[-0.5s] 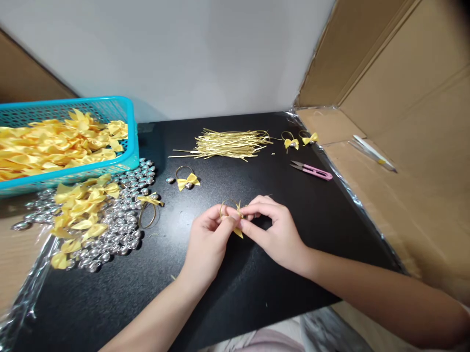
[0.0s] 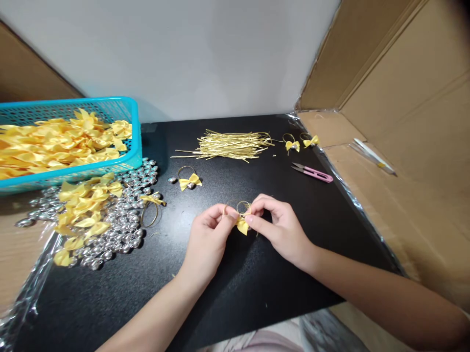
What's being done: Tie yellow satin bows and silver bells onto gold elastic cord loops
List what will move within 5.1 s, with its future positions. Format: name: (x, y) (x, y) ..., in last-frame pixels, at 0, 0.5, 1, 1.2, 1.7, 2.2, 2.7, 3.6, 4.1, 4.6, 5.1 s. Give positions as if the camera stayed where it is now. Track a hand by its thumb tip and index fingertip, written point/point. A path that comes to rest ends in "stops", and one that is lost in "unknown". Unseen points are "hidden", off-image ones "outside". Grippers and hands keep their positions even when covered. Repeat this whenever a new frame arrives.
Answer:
yellow satin bow with bell and gold loop: (242, 222) (243, 223) (239, 225) (240, 224) (241, 222) (243, 222) (243, 224) (249, 230) (251, 229) (238, 228) (241, 227)
thin knotted gold cord piece: (243, 203) (242, 203) (240, 206) (242, 209) (247, 217) (253, 226) hidden hidden hidden hidden (251, 226)
left hand: (239, 214)/(237, 224) (243, 216)/(244, 215) (239, 215)/(236, 223) (241, 216)/(237, 226) (242, 216)/(237, 226) (243, 217)/(239, 228) (243, 217)/(235, 228) (242, 224)/(241, 231) (242, 225)/(240, 233) (240, 220)/(237, 228) (240, 216)/(239, 224)
right hand: (245, 217)/(248, 224) (243, 217)/(246, 224) (243, 220)/(245, 227) (246, 221)/(245, 220) (247, 216)/(247, 225) (253, 212)/(253, 218) (246, 215)/(245, 224) (245, 221)/(252, 232) (251, 217)/(257, 227) (242, 226)/(243, 223) (255, 208)/(259, 216)

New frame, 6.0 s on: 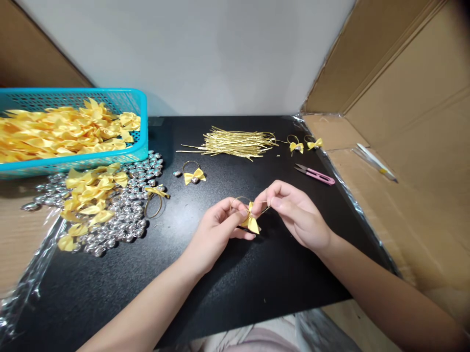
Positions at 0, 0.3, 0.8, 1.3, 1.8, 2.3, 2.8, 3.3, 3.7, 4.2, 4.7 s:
yellow satin bow with bell and gold loop: (250, 219) (252, 219) (250, 217) (248, 215) (249, 215) (252, 219) (248, 220) (219, 197) (229, 210) (236, 208) (225, 203)
thin knotted gold cord piece: (263, 211) (262, 207) (262, 199) (278, 193) (287, 184) (288, 180) (272, 207) (241, 215) (245, 218) (249, 220) (239, 217)
left hand: (250, 209)/(247, 214) (254, 215)/(244, 215) (250, 216)/(246, 215) (249, 216)/(247, 212) (250, 215)/(248, 212) (253, 220)/(250, 217) (251, 215)/(252, 214) (215, 195)/(220, 184) (223, 204)/(234, 194) (229, 203)/(237, 194) (222, 196)/(225, 186)
right hand: (269, 197)/(271, 207) (268, 210)/(273, 220) (263, 227)/(270, 230) (282, 204)/(271, 209) (281, 186)/(308, 188) (269, 188)/(296, 181) (282, 185)/(293, 173) (307, 174)/(308, 181) (237, 227)/(234, 216) (240, 229)/(242, 224) (242, 224)/(242, 226)

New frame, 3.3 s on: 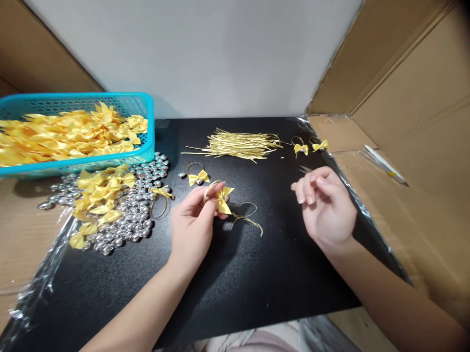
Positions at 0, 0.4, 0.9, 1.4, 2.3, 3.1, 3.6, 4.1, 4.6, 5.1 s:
yellow satin bow with bell and gold loop: (222, 199) (232, 212) (239, 211) (228, 205) (228, 205) (213, 187) (212, 189) (229, 202) (243, 217) (244, 226)
thin knotted gold cord piece: (245, 217) (249, 220) (253, 222) (242, 220) (251, 227) (236, 211) (293, 171) (304, 171) stops
left hand: (219, 197)/(224, 186) (227, 206)/(237, 197) (232, 206)/(241, 196) (225, 199)/(229, 188) (221, 204)/(227, 196) (214, 188)/(214, 191) (214, 189)/(213, 193) (231, 200)/(230, 205) (241, 208)/(242, 218) (244, 211)/(243, 222)
right hand: (312, 177)/(313, 185) (240, 230)/(237, 219) (243, 232)/(245, 227) (245, 227)/(246, 229) (255, 208)/(254, 221) (249, 218)/(246, 214) (304, 170)/(298, 177) (250, 197)/(251, 191) (245, 204)/(245, 209) (247, 216)/(244, 215)

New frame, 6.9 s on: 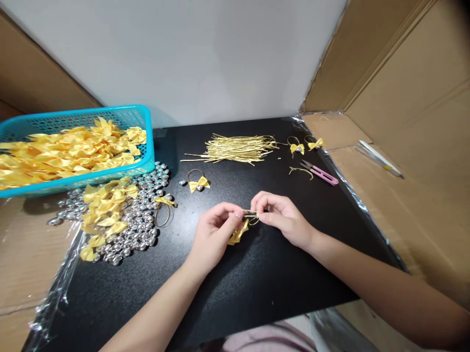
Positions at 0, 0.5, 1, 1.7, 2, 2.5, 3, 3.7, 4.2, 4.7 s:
left hand: (245, 211)/(243, 221) (241, 206)/(239, 215) (242, 210)/(241, 217) (242, 211)/(243, 216) (246, 210)/(246, 217) (248, 210)/(247, 219) (245, 209)/(245, 214) (252, 219)/(249, 227) (256, 222)/(253, 230) (253, 218)/(253, 227)
right hand: (256, 217)/(263, 221) (260, 216)/(266, 221) (263, 209)/(266, 212) (252, 220)/(256, 225) (249, 216)/(248, 215) (251, 214)/(253, 222) (257, 215)/(259, 221) (261, 215)/(260, 210) (258, 210)/(262, 204) (258, 213)/(262, 212)

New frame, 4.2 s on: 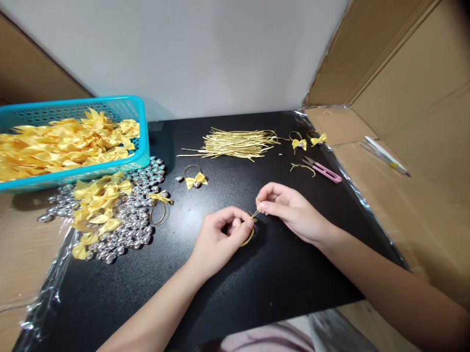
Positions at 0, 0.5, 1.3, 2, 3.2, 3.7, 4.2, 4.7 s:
yellow satin bow with bell and gold loop: (247, 231) (245, 230) (240, 235) (238, 229) (240, 225) (241, 226) (241, 222) (243, 226)
left hand: (255, 221)/(251, 229) (252, 217)/(252, 226) (250, 214)/(256, 211) (246, 211)/(251, 208) (244, 212)/(242, 214) (246, 213)/(243, 221) (243, 213)/(240, 220) (246, 214)/(244, 218)
right hand: (257, 209)/(261, 203) (257, 212)/(261, 211) (249, 216)/(251, 222) (252, 216)/(255, 226) (258, 212)/(266, 226) stops

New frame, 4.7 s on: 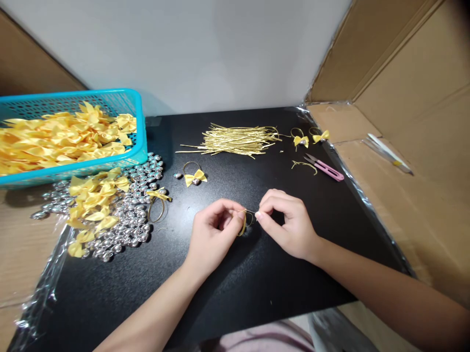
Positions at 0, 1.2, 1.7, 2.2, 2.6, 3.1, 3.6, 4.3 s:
yellow satin bow with bell and gold loop: (243, 224) (245, 222) (248, 226) (251, 235) (246, 238) (244, 230) (244, 235) (247, 235)
left hand: (246, 213)/(245, 216) (247, 212)/(247, 210) (249, 212)/(248, 211) (257, 224)/(252, 227) (255, 224)/(250, 231) (246, 218)/(242, 228) (251, 229)/(243, 235) (249, 231)/(241, 237)
right hand: (258, 212)/(265, 226) (259, 204)/(259, 212) (253, 208)/(250, 212) (254, 217)/(247, 216) (251, 225)/(257, 228) (259, 223)/(265, 225) (266, 232)/(268, 232) (266, 223)/(270, 224)

